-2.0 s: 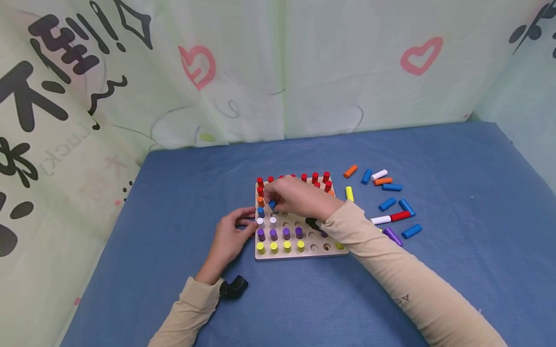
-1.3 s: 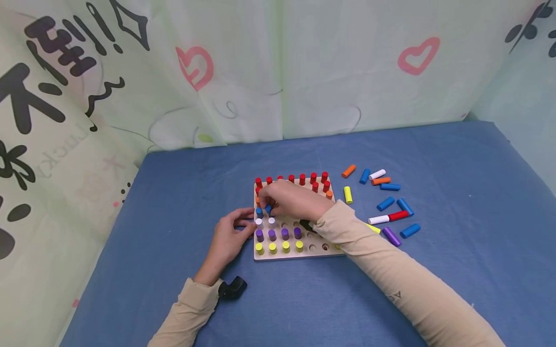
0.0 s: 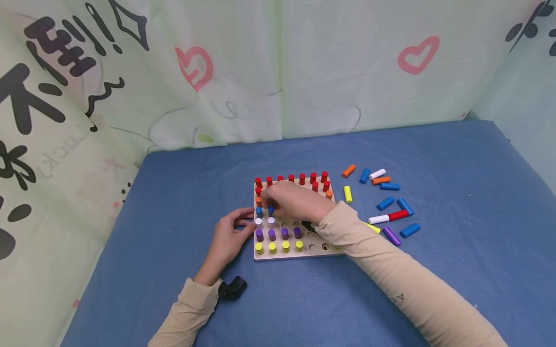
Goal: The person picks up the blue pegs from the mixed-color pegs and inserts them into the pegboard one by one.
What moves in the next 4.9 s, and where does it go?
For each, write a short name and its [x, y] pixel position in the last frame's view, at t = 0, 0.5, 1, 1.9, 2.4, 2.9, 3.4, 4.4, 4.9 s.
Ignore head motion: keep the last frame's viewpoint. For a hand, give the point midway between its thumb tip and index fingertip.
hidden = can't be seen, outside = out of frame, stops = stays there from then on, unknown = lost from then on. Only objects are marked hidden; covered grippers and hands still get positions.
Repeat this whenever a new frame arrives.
right hand: [277, 212] [284, 209] [293, 202] [317, 193] [326, 194] [332, 194] [342, 191] [356, 187] [364, 184]

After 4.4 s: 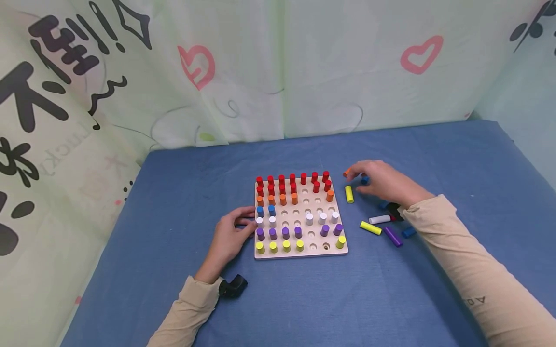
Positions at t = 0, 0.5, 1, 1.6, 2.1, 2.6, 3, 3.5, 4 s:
blue peg: [365, 179] [365, 178] [365, 177] [365, 177] [364, 177] [361, 178] [357, 177] [352, 177] [345, 177]

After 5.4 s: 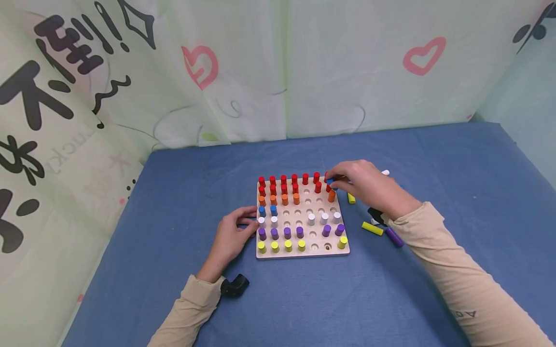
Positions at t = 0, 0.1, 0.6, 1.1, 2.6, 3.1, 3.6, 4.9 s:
blue peg: [330, 181] [328, 182] [319, 185] [310, 187] [291, 196] [286, 201] [285, 206] [286, 209]
right hand: [336, 184] [334, 184] [324, 188] [315, 191] [296, 199] [291, 204] [289, 208] [292, 209]

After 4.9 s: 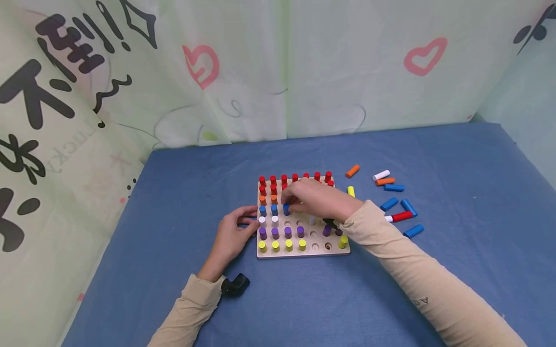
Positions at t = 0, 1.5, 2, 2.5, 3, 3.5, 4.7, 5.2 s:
right hand: [292, 209] [324, 202] [339, 197] [353, 199] [364, 200] [376, 203] [386, 204] [386, 203]

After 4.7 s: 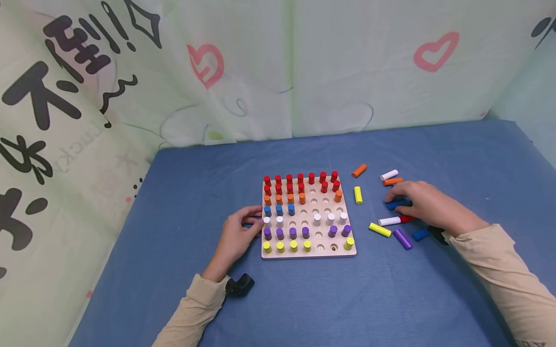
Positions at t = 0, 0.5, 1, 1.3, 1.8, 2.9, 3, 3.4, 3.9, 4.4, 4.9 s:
blue peg: [395, 204] [393, 204] [386, 202] [382, 200] [372, 197] [350, 195] [348, 195] [341, 194] [334, 194] [326, 196] [318, 197]
right hand: [395, 208] [394, 206] [387, 205] [383, 203] [374, 201] [354, 198] [353, 198] [348, 198] [339, 199] [331, 200] [324, 201]

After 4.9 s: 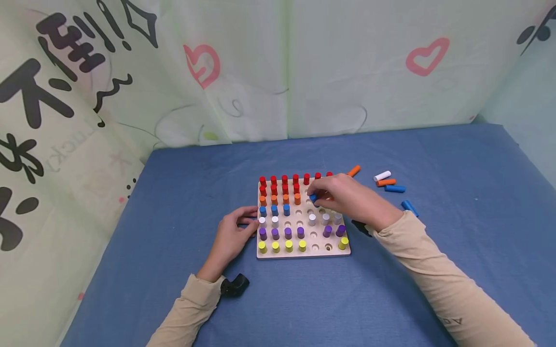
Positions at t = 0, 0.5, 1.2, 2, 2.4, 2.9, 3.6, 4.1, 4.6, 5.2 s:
blue peg: [314, 198] [308, 200] [302, 203] [298, 207] stops
right hand: [319, 202] [312, 205] [306, 208] [302, 210] [302, 210] [304, 210] [317, 206] [331, 204] [340, 203] [355, 201]

